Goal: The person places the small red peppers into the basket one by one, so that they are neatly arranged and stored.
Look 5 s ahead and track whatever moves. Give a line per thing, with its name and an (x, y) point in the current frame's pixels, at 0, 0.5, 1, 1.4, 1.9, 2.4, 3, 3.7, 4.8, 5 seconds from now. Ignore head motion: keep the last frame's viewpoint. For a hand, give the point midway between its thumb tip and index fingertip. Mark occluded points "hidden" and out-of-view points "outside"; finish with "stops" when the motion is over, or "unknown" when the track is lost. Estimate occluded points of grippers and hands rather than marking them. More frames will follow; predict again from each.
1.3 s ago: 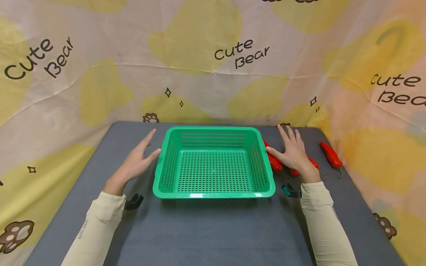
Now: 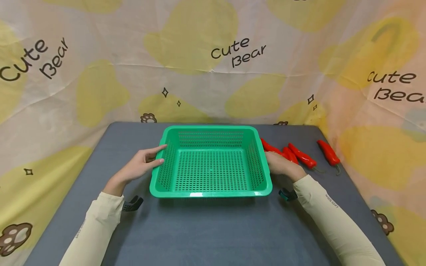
small red pepper: (270, 158) (269, 157) (268, 155) (270, 153) (274, 147) (277, 139) (263, 130) (243, 130) (216, 135) (211, 134)
right hand: (254, 167) (255, 167) (259, 157) (266, 154) (273, 148) (277, 139) (263, 132) (243, 131) (214, 136) (209, 136)

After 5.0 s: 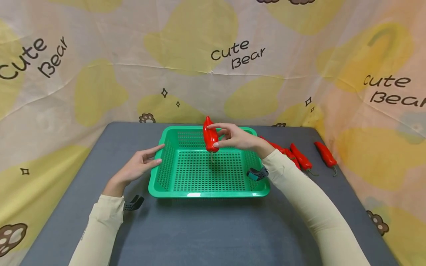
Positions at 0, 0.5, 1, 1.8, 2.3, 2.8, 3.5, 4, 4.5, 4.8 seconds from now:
small red pepper: (210, 135) (199, 142) (193, 148) (185, 154) (184, 157) (183, 161) (179, 166) stops
right hand: (208, 137) (196, 143) (189, 149) (180, 155) (178, 159) (178, 162) (180, 165) (180, 161) (186, 155) (193, 151)

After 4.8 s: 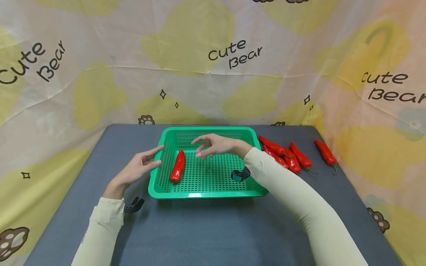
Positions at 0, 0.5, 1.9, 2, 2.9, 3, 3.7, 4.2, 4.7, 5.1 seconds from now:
right hand: (192, 151) (205, 148) (264, 136) (267, 138) (273, 154) (273, 155) (270, 163) stops

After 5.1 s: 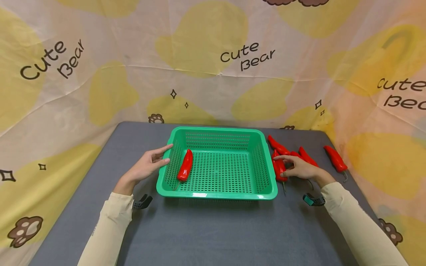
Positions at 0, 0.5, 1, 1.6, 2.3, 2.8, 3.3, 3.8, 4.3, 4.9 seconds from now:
small red pepper: (280, 167) (282, 163) (287, 152) (282, 143) (259, 140) (246, 138) (237, 141) (227, 146) (216, 152) (205, 157)
right hand: (275, 166) (279, 162) (284, 152) (280, 142) (257, 139) (244, 136) (235, 140) (224, 145) (213, 152) (201, 157)

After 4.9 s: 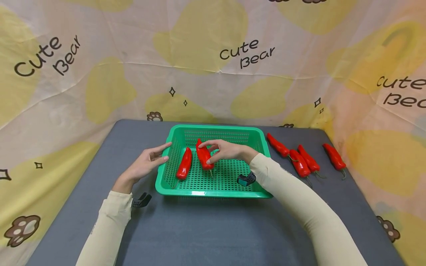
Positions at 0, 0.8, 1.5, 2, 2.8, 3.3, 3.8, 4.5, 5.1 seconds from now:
small red pepper: (204, 156) (201, 163) (196, 164) stops
right hand: (201, 156) (196, 163) (193, 164) (196, 160) (203, 152) (214, 141) (232, 129) (257, 122) (272, 125)

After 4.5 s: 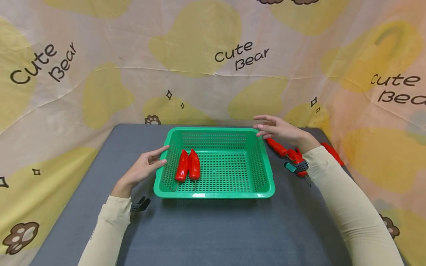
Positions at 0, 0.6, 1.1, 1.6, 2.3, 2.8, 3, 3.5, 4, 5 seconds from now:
small red pepper: (277, 147) (277, 147) (277, 147) (277, 147) (274, 146) (272, 146) (272, 146) (273, 146) (277, 134) (259, 125)
right hand: (254, 123) (269, 125) (275, 132) (272, 138) (271, 145) (267, 146) (267, 145) (269, 145) (273, 133) (258, 125)

